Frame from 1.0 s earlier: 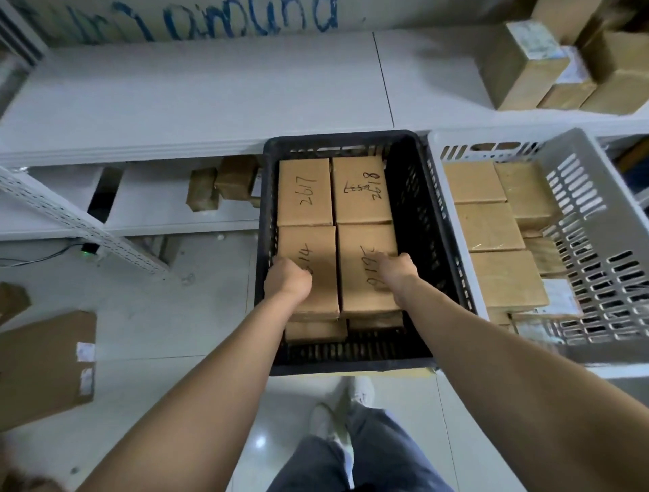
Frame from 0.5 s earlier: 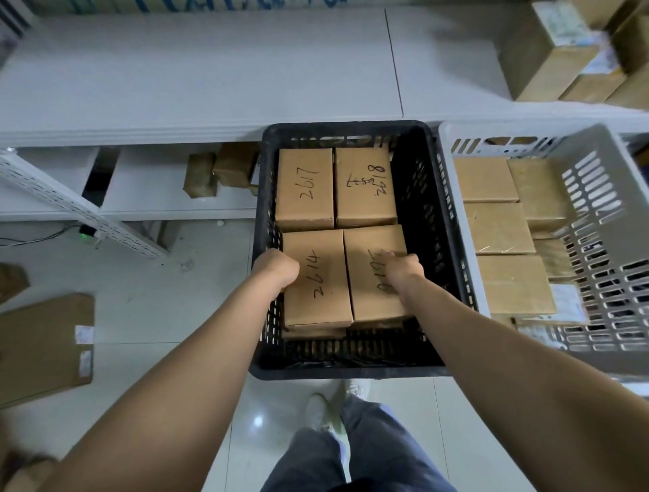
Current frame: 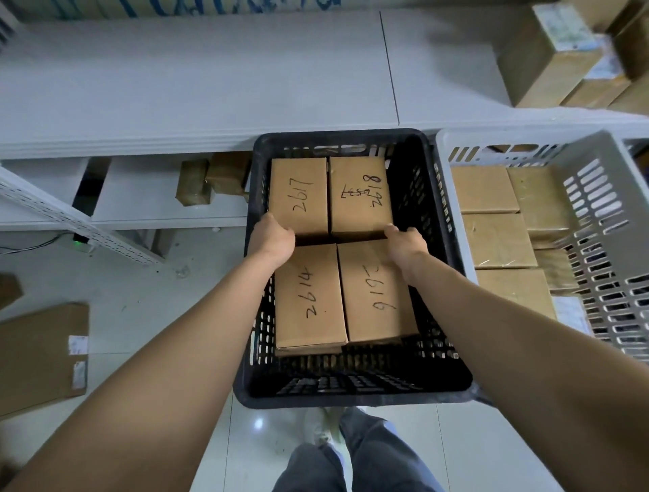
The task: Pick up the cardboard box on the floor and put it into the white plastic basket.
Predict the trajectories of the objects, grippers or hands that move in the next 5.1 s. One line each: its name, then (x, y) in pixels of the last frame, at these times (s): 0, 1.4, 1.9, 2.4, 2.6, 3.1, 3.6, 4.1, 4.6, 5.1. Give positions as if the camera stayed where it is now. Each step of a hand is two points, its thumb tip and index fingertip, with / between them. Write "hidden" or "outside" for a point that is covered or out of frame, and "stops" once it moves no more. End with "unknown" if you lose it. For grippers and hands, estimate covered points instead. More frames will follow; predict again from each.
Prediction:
cardboard box marked 2617: (298, 196) (310, 203) (310, 203) (309, 202) (305, 201) (309, 202) (309, 202) (309, 202) (310, 202) (301, 217)
cardboard box marked 2618: (360, 194) (369, 201) (369, 200) (370, 199) (365, 199) (371, 198) (371, 199) (370, 200) (369, 199) (363, 215)
left hand: (284, 226)/(274, 218) (295, 213)/(290, 221) unknown
right hand: (392, 221)/(407, 227) (390, 203)/(400, 216) unknown

